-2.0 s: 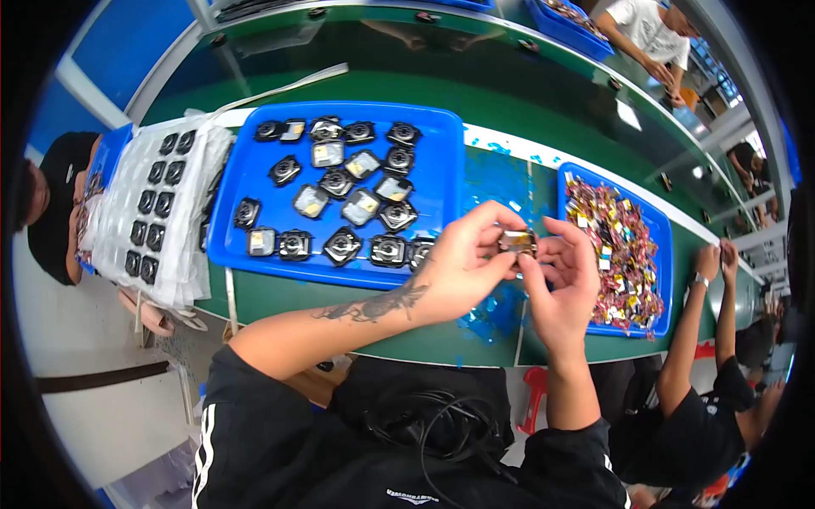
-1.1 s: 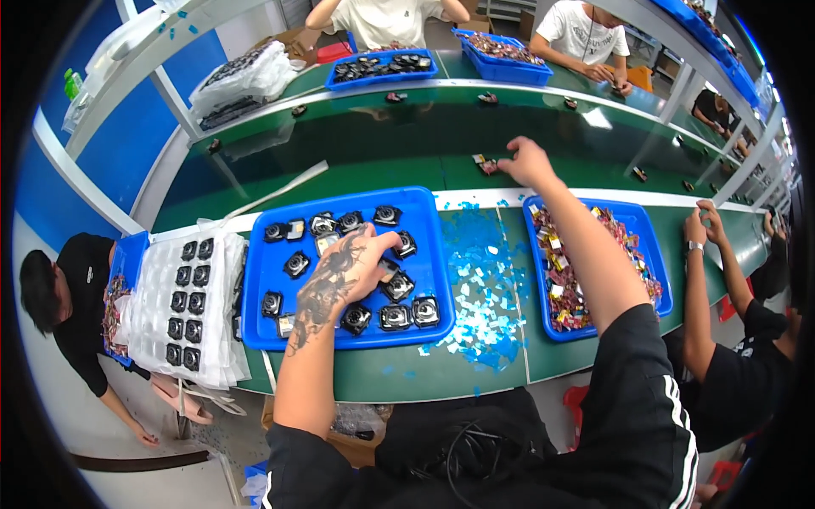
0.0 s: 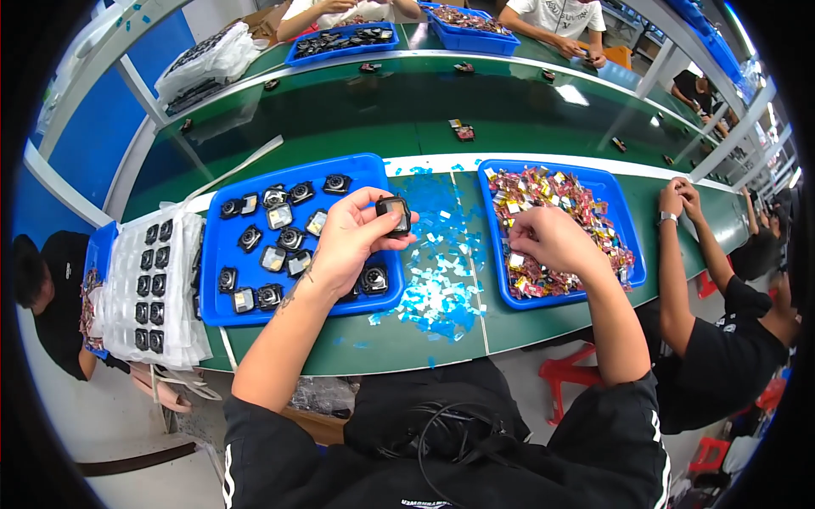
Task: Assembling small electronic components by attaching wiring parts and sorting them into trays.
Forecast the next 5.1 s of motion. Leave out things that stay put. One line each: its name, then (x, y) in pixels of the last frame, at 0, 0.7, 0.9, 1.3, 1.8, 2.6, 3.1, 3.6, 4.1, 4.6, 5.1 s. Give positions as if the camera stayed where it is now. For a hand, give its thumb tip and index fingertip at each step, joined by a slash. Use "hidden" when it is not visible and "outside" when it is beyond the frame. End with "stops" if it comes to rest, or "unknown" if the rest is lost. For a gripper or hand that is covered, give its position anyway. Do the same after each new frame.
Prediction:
black watch case: (393, 216) (448, 245) (445, 247) (435, 242) (449, 255) (461, 238) (465, 241) (468, 247) (452, 233) (461, 245) (466, 262)
red circuit board with wired battery: (518, 249) (480, 262) (474, 271) (464, 255) (476, 275) (464, 278) (467, 276) (466, 279) (461, 260) (466, 272) (472, 282)
left hand: (400, 210)/(400, 200) (471, 289)/(467, 278) (463, 289)/(463, 278) (461, 269)/(460, 267) (466, 280)/(470, 284) (453, 263)/(463, 226) (455, 266)/(464, 228) (453, 267)/(467, 231) (439, 248)/(439, 209) (452, 280)/(466, 254) (462, 288)/(465, 275)
right hand: (520, 244)/(520, 240) (473, 256)/(478, 250) (466, 257)/(476, 255) (464, 268)/(477, 268) (475, 279)/(473, 267) (462, 255)/(465, 248) (464, 256)/(467, 252) (470, 260)/(484, 257) (479, 262)/(490, 241) (480, 277)/(476, 259) (485, 273)/(488, 272)

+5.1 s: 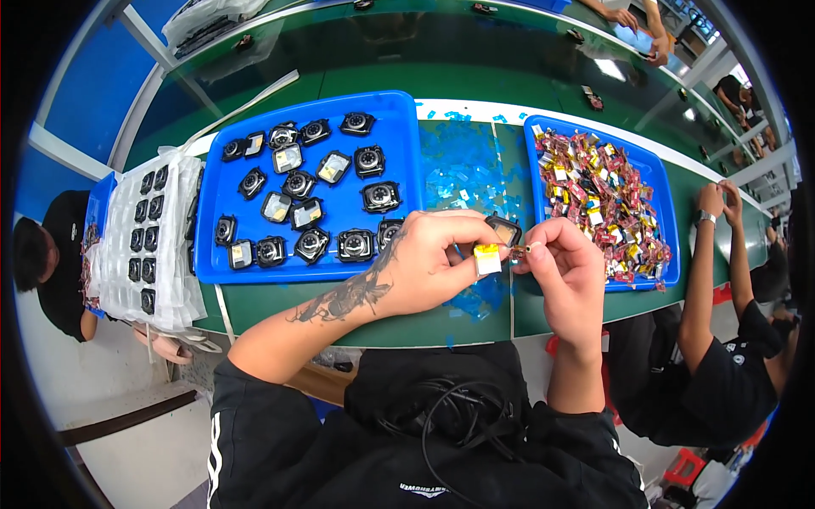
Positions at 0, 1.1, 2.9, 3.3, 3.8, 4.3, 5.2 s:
black watch case: (503, 232) (501, 223) (504, 85) (513, 88) (529, 75) stops
black watch case: (381, 197) (381, 197) (424, 172) (422, 179) (427, 171) (438, 172) (466, 201)
red circuit board with wired battery: (507, 256) (484, 235) (501, 82) (508, 86) (526, 73) stops
red circuit board with wired battery: hidden hidden hidden hidden hidden (609, 178) (495, 242)
left hand: (494, 262)/(500, 247) (489, 244)/(507, 199) (432, 160)/(434, 151) (431, 171)/(434, 157) (428, 165)/(433, 146) (448, 179)/(461, 159) (497, 257)/(496, 234)
right hand: (525, 249)/(527, 247) (502, 241)/(528, 211) (549, 115)/(553, 110) (510, 93)/(519, 83) (556, 90)/(562, 88) (615, 178)/(615, 171) (506, 232)/(510, 222)

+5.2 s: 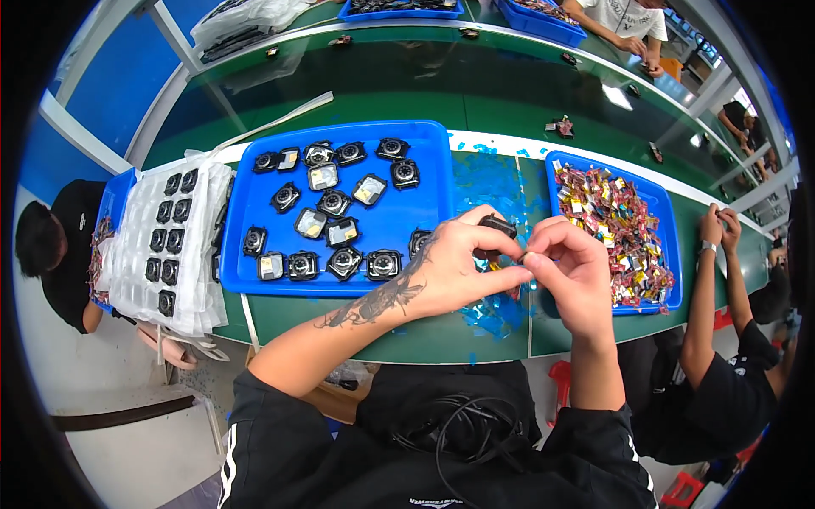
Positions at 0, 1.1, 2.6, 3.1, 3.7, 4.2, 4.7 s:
black watch case: (497, 229) (492, 226) (511, 230) (521, 227) (530, 236) (524, 221) (521, 227)
red circuit board with wired battery: (520, 267) (542, 259) (503, 263) (510, 261) (516, 273) (509, 254) (526, 260)
left hand: (521, 281)/(520, 260) (498, 239)/(516, 205) (505, 238)/(511, 219) (509, 246)/(523, 216) (509, 254)/(527, 224) (502, 227)/(511, 200) (506, 257)/(523, 234)
right hand: (530, 258)/(533, 249) (564, 256)/(571, 244) (524, 243)/(528, 234) (521, 244)/(528, 236) (522, 249)/(535, 250) (496, 271)/(519, 254) (540, 263)/(539, 245)

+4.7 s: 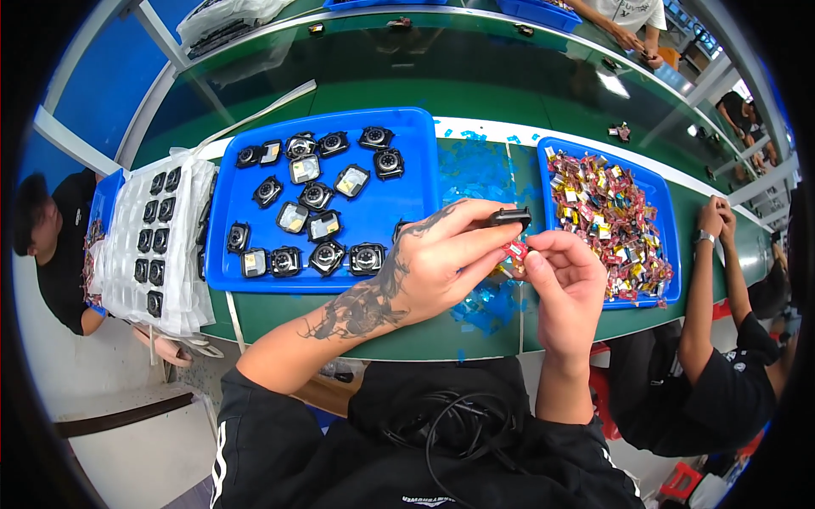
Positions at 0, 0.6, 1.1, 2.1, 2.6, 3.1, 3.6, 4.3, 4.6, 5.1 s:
black watch case: (508, 219) (494, 239) (510, 239) (501, 97) (550, 94) stops
black watch case: (353, 181) (353, 181) (353, 181) (363, 184) (439, 185) (462, 196) (460, 188) (480, 218) (477, 210) (487, 211)
red circuit board with wired battery: (514, 255) (518, 247) (520, 231) (497, 91) (549, 90) stops
red circuit board with wired battery: hidden hidden hidden hidden hidden hidden (617, 229) (504, 262) (506, 245) (530, 240)
left hand: (495, 249)/(512, 225) (502, 258)/(500, 247) (503, 252)/(516, 219) (359, 189)/(344, 168) (442, 180)/(441, 168) (462, 194)/(461, 160) (481, 225)/(491, 211) (501, 261)/(502, 253) (505, 240)/(505, 239) (487, 228)/(507, 191)
right hand: (531, 255)/(530, 236) (533, 253)/(532, 247) (521, 254)/(546, 228) (496, 107)/(512, 90) (454, 194)/(454, 193) (624, 202)/(628, 202) (621, 212)/(620, 214) (516, 242)/(529, 242) (531, 241)/(528, 223) (544, 249)/(552, 234)

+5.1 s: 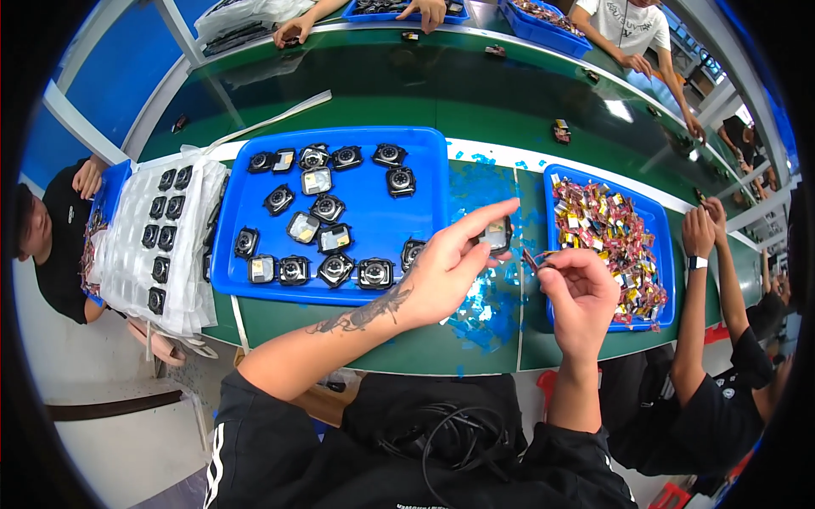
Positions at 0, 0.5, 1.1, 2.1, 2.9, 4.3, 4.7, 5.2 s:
black watch case: (494, 234) (511, 241) (518, 254) (509, 245) (504, 266) (495, 118) (511, 117) (566, 135)
black watch case: (327, 207) (327, 207) (327, 207) (327, 207) (327, 207) hidden (374, 174) (486, 245)
red circuit board with wired battery: (532, 263) (502, 281) (502, 290) (514, 278) (517, 281) (488, 122) (504, 116) (563, 133)
left hand: (492, 250)/(513, 215) (501, 265)/(517, 223) (501, 275)/(522, 236) (495, 266)/(529, 249) (503, 288)/(519, 268) (346, 211)/(322, 187) (406, 189)/(401, 163) (478, 250)/(479, 223)
right hand: (545, 272)/(553, 258) (512, 256)/(518, 250) (512, 259)/(538, 261) (523, 271)/(522, 266) (522, 278)/(537, 258) (495, 123)/(509, 111) (511, 115)/(512, 112) (493, 248)/(495, 237)

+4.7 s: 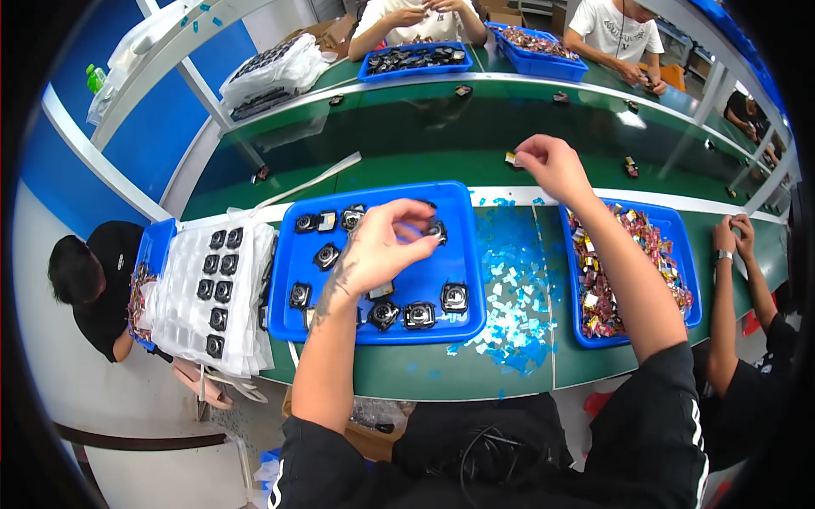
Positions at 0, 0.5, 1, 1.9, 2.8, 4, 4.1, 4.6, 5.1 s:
black watch case: (520, 159) (567, 178) stops
black watch case: (407, 232) (514, 281) (506, 276) (513, 270) (514, 291) (518, 293) (519, 294) (529, 281) (534, 280)
red circuit board with wired battery: (513, 159) (564, 177) stops
red circuit board with wired battery: hidden hidden hidden (618, 280) (539, 308) (542, 303) (543, 304) (549, 306) (534, 311)
left hand: (436, 241)/(430, 218) (503, 285)/(502, 261) (483, 262)/(489, 254) (532, 299)/(539, 278) (532, 315)/(532, 308) (536, 316)/(534, 312) (538, 317)/(535, 313) (522, 297)/(539, 260) (526, 303)/(537, 265)
right hand: (519, 158)/(520, 154) (516, 281)/(517, 272) (588, 248)/(591, 235) (613, 266)/(624, 263) (537, 306)/(548, 306) (559, 313)/(564, 309) (568, 295)/(567, 283) (566, 302)/(567, 291) (538, 297)/(541, 289)

